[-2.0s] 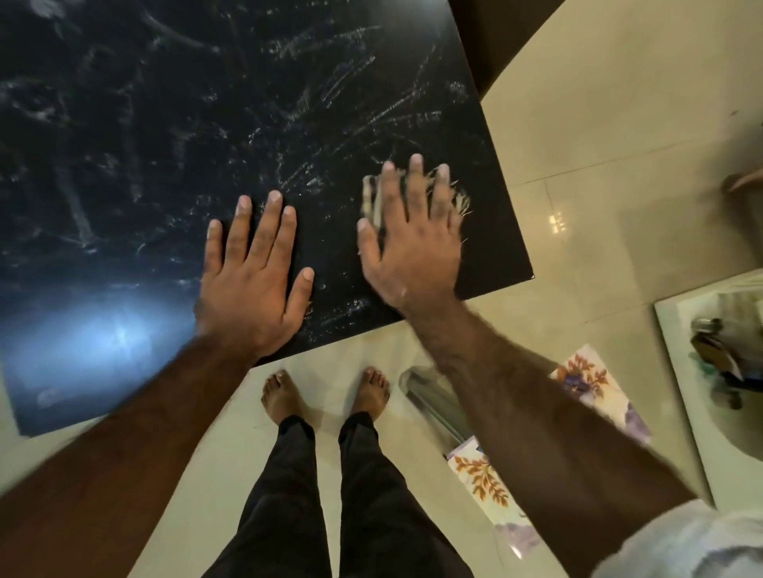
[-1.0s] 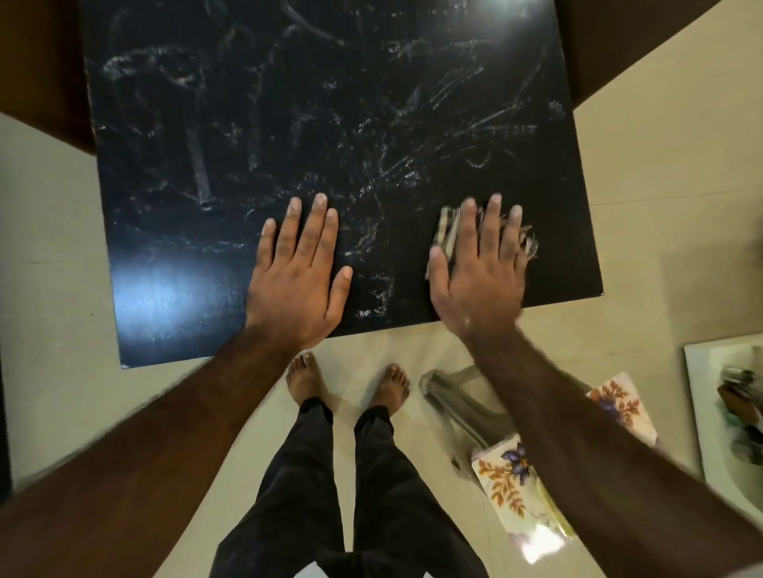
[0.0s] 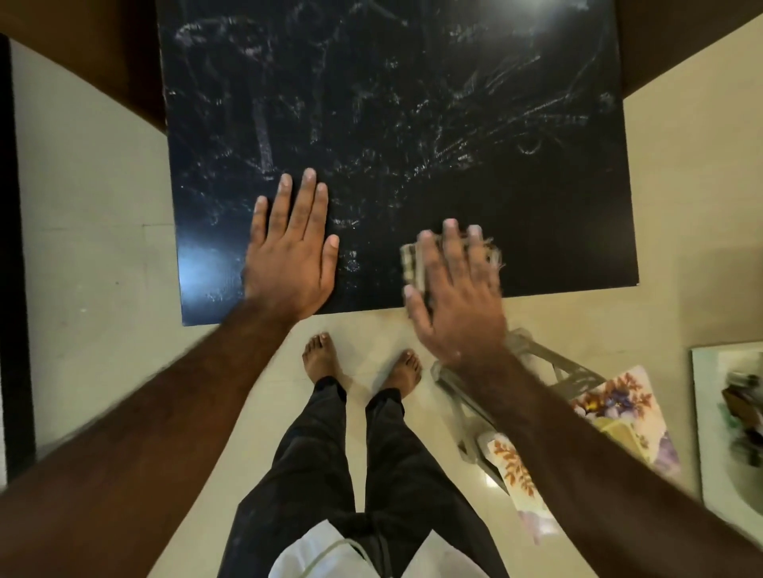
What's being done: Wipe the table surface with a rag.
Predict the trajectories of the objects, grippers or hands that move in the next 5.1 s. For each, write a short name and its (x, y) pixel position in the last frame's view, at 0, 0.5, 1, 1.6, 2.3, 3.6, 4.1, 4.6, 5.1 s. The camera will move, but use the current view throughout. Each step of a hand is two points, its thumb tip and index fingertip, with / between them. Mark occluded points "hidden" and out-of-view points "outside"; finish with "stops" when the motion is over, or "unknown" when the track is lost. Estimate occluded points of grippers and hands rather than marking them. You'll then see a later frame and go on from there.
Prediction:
striped fringed rag: (449, 269) (397, 248) (388, 236) (295, 251) (227, 205) (243, 226) (390, 212) (387, 229) (412, 142)
left hand: (332, 230)/(314, 176) (334, 231)/(316, 177) (429, 242)/(409, 189) (335, 254)/(315, 202) (267, 200)/(238, 148) (284, 228)/(260, 176) (429, 231)/(424, 178) (323, 203)/(305, 152) (322, 200)/(301, 149)
right hand: (410, 286)/(435, 231) (355, 254)/(375, 199) (467, 207)/(490, 168) (459, 206)/(488, 163) (404, 199)/(432, 149) (425, 193)/(456, 148) (457, 188)/(487, 150) (340, 250)/(364, 194) (367, 156)/(394, 108)

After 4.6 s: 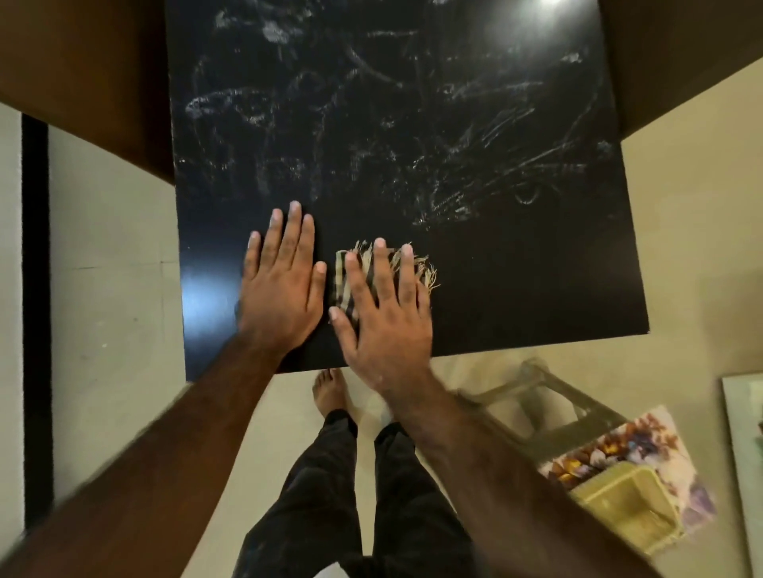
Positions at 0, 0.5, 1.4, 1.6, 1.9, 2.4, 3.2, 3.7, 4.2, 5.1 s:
striped fringed rag: (383, 285) (406, 198) (494, 242) (529, 171) (531, 208) (539, 160) (531, 179) (473, 145) (452, 137) (361, 177)
left hand: (319, 261)/(302, 212) (318, 258)/(298, 209) (397, 239)/(381, 185) (447, 209)/(432, 158) (451, 203)/(437, 153) (448, 203)/(434, 151) (445, 204)/(431, 153) (422, 208)/(406, 147) (348, 203)/(326, 152) (316, 188)/(295, 142)
right hand: (337, 307)/(359, 251) (361, 213)/(387, 166) (451, 255)/(490, 208) (484, 181)/(526, 141) (491, 227)/(520, 174) (494, 173)/(525, 126) (495, 191)/(519, 145) (431, 154)/(446, 113) (417, 141)/(442, 103) (393, 147)/(410, 101)

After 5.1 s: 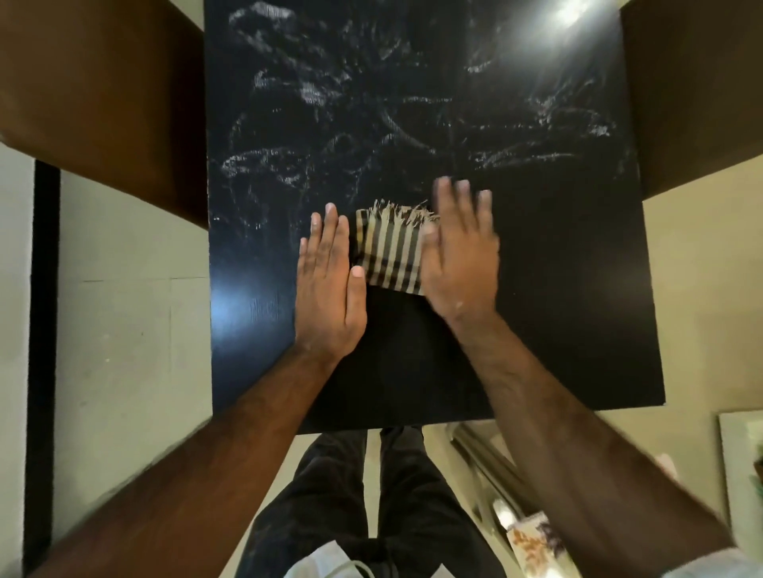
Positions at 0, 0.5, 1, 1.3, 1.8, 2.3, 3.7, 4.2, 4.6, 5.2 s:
striped fringed rag: (396, 249) (396, 283) (400, 237) (292, 237) (293, 266) (304, 280) (265, 220) (371, 217) (371, 233) (502, 231)
left hand: (354, 262)/(334, 215) (422, 292)/(411, 240) (423, 244)/(408, 195) (314, 233)/(285, 190) (317, 267)/(294, 220) (327, 282)/(305, 232) (287, 222)/(265, 174) (399, 226)/(383, 176) (306, 248)/(284, 204) (330, 248)/(301, 202)
right hand: (430, 225)/(449, 180) (466, 226)/(491, 189) (473, 225)/(499, 193) (471, 226)/(497, 194) (401, 241)/(429, 191) (396, 242)/(423, 194) (402, 242)/(427, 195) (422, 230)/(444, 188) (327, 256)/(350, 206) (456, 244)/(487, 205)

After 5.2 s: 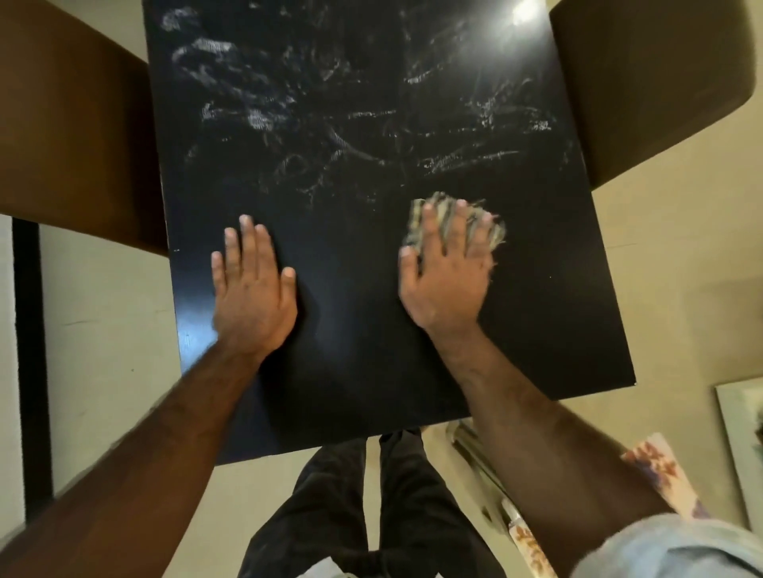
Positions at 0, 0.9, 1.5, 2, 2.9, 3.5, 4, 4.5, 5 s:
striped fringed rag: (453, 232) (417, 222) (375, 210) (322, 199) (448, 155) (505, 148) (564, 139) (544, 153) (476, 172)
left hand: (288, 267)/(256, 226) (323, 253)/(297, 210) (288, 262)/(251, 222) (280, 256)/(231, 220) (328, 244)/(285, 208) (407, 196)/(385, 148) (409, 197)/(386, 149) (400, 197)/(381, 150) (329, 192)/(301, 148)
right hand: (410, 249)/(437, 208) (385, 248)/(405, 197) (347, 239)/(355, 188) (298, 233)/(299, 182) (409, 174)/(429, 132) (462, 160)/(489, 121) (524, 140)/(564, 110) (505, 162)/(541, 124) (438, 194)/(464, 143)

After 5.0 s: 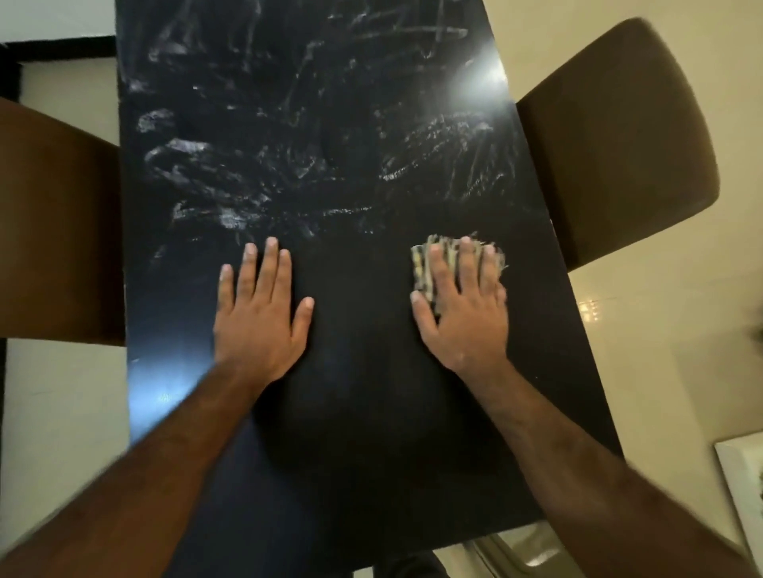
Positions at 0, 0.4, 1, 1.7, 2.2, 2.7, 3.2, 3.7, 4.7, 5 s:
striped fringed rag: (457, 274) (349, 256) (311, 254) (300, 278) (297, 286) (292, 439) outside outside outside outside
left hand: (305, 296)/(276, 249) (278, 293)/(258, 246) (267, 295)/(248, 247) (241, 298)/(225, 250) (231, 304)/(220, 256) (216, 436)/(201, 378) outside outside outside outside
right hand: (419, 296)/(444, 245) (314, 280)/(322, 233) (286, 282)/(285, 235) (274, 310)/(276, 260) (273, 324)/(289, 274) (300, 490)/(279, 416) outside outside outside outside

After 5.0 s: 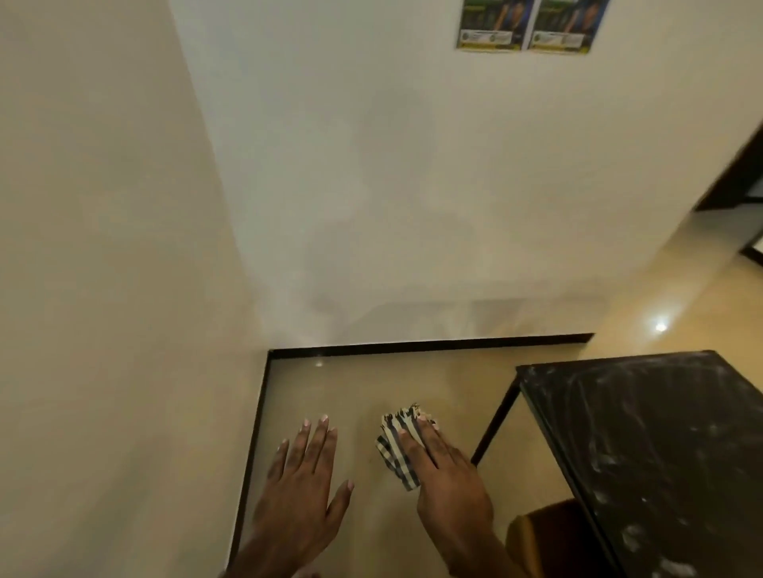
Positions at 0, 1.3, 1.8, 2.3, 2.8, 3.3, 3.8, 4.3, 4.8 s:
striped fringed rag: (408, 445) (622, 431) (682, 491) outside outside outside outside outside outside
left hand: (346, 490)/(327, 441) (602, 383)/(616, 380) (640, 435)/(677, 435) (709, 515)/(751, 513) (727, 545)/outside (729, 546)/outside (725, 555)/outside (727, 552)/outside (700, 515)/(742, 523)
right hand: (419, 509)/(396, 433) (573, 430)/(621, 419) (670, 499)/(715, 511) outside (719, 575)/outside outside outside outside outside

